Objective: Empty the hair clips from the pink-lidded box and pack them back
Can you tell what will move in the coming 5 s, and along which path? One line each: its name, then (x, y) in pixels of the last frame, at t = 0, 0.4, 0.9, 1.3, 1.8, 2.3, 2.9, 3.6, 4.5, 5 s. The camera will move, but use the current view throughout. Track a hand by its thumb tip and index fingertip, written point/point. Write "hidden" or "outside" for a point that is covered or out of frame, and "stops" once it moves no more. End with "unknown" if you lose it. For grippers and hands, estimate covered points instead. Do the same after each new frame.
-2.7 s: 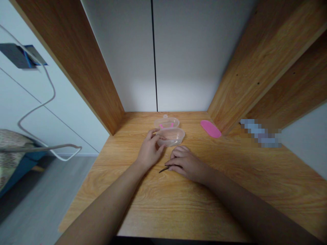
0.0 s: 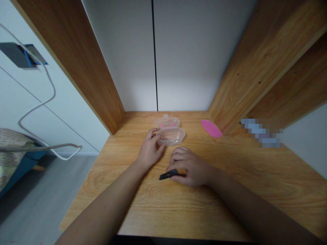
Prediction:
black snap hair clip: (168, 176) (168, 176) (167, 163) (175, 142) (180, 135) (179, 136) (176, 141) (175, 138) stops
black snap hair clip: (170, 173) (168, 175) (168, 162) (176, 142) (180, 135) (180, 136) (177, 140) stops
bunch of silver metal hair clips: hidden hidden hidden (185, 165) (185, 165) (185, 165) (185, 165) (180, 160) (181, 175) (181, 175)
right hand: (172, 179)/(168, 173) (173, 176)/(172, 170) (173, 161)/(175, 161) (182, 144)/(183, 145) (188, 137)/(188, 137) (188, 136)/(187, 135) (184, 142)/(182, 141) (182, 163)/(173, 156) (176, 157)/(174, 158) (178, 161)/(178, 161)

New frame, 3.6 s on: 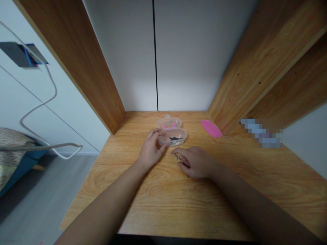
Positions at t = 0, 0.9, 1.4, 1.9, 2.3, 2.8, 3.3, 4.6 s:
pink oval insert tray: (212, 129) (212, 129) (212, 129) (212, 129) (212, 129) (212, 129) (212, 129) (197, 125)
bunch of silver metal hair clips: (180, 160) (181, 174) (181, 174) (180, 169) (181, 168) (183, 144) (180, 144) (174, 137)
left hand: (166, 144)/(166, 135) (166, 144)/(166, 135) (166, 144)/(166, 135) (166, 144)/(166, 135) (166, 144)/(165, 135) (168, 145)/(167, 135) (171, 148)/(172, 139) (163, 142)/(160, 130)
right hand: (182, 163)/(173, 155) (176, 157)/(174, 157) (178, 161)/(179, 160) (177, 172)/(177, 170) (179, 171)/(175, 171) (184, 148)/(182, 146) (185, 142)/(183, 142) (203, 130)/(202, 130)

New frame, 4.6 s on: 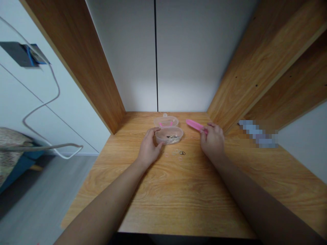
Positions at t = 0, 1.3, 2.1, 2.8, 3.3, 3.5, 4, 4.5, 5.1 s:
pink oval insert tray: (196, 126) (173, 135) (173, 133) (172, 132) (173, 133) (172, 132) (173, 132) (174, 133) (176, 136)
small pale hair elastic: hidden hidden hidden hidden hidden hidden (175, 155) (182, 141) (185, 134)
left hand: (163, 142)/(160, 130) (168, 146)/(166, 131) (165, 143)/(164, 129) (164, 143)/(163, 129) (164, 143)/(163, 129) (164, 143)/(163, 129) (164, 143)/(163, 129) (165, 143)/(164, 130) (167, 144)/(167, 131)
right hand: (202, 131)/(201, 130) (181, 144)/(176, 140) (185, 144)/(180, 140) (181, 152)/(181, 151) (175, 154)/(174, 154) (175, 154)/(173, 152) (175, 154)/(175, 154) (182, 142)/(181, 142) (189, 137)/(184, 135)

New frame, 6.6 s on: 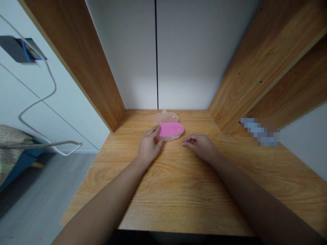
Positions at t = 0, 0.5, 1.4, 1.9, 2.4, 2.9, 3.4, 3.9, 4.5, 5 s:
clear plastic box with hinged lid: (169, 130) (169, 130) (174, 131) (178, 134) (177, 133) (168, 129) stops
pink oval insert tray: (171, 129) (171, 129) (175, 132) (179, 138) (178, 137) (170, 129) (170, 128) (171, 128) (169, 127) (166, 129)
small black hair tie: (184, 144) (185, 143) (186, 137) (185, 137) (183, 136) (172, 128) stops
small pale hair elastic: hidden hidden hidden hidden hidden hidden hidden (173, 148) (164, 148) (168, 126)
left hand: (164, 139)/(162, 126) (164, 139)/(161, 126) (167, 141)/(166, 128) (172, 146)/(173, 132) (171, 145)/(171, 131) (163, 139)/(161, 127) (164, 139)/(161, 127) (164, 139)/(162, 127) (162, 138)/(160, 126) (165, 139)/(162, 127)
right hand: (184, 143)/(184, 143) (187, 140)/(184, 140) (189, 137)/(187, 138) (187, 137)/(184, 137) (188, 137)/(184, 134) (179, 148)/(177, 148) (178, 147)/(177, 149) (174, 147)/(174, 149) (164, 148)/(164, 150) (170, 126)/(170, 128)

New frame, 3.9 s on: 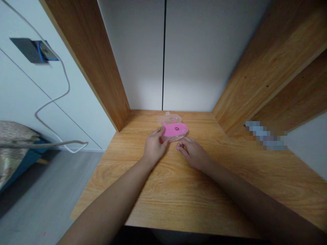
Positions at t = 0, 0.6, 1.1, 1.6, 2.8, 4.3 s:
clear plastic box with hinged lid: (174, 130) (172, 129) (172, 129) (174, 130) (175, 130) (180, 134)
small pale hair elastic: (178, 148) (168, 148) (173, 127) (171, 129) (170, 128) hidden
left hand: (168, 140)/(167, 128) (166, 139)/(165, 127) (169, 140)/(167, 127) (170, 141)/(168, 128) (170, 140)/(167, 128) (173, 143)/(161, 121)
right hand: (178, 147)/(178, 150) (168, 149)/(169, 150) (175, 127)/(175, 129) (182, 132)/(180, 132) (173, 152)/(173, 155) (197, 121)/(191, 121)

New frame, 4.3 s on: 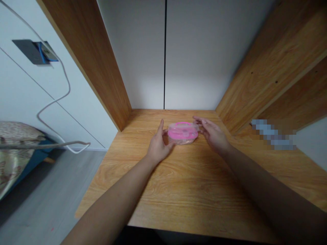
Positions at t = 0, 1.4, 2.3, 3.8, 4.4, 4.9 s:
clear plastic box with hinged lid: (182, 133) (183, 136) (151, 125) (134, 130) stops
pink oval insert tray: (182, 133) (183, 135) (151, 122) (134, 127) stops
left hand: (175, 143)/(163, 120) (177, 139)/(176, 128) (155, 132)/(148, 125) (177, 140)/(176, 134) (164, 173)/(164, 154) (143, 187)/(142, 170)
right hand: (200, 121)/(194, 120) (185, 141)/(185, 127) (199, 136)/(202, 120) (192, 147)/(188, 138) (206, 150)/(198, 144) unknown

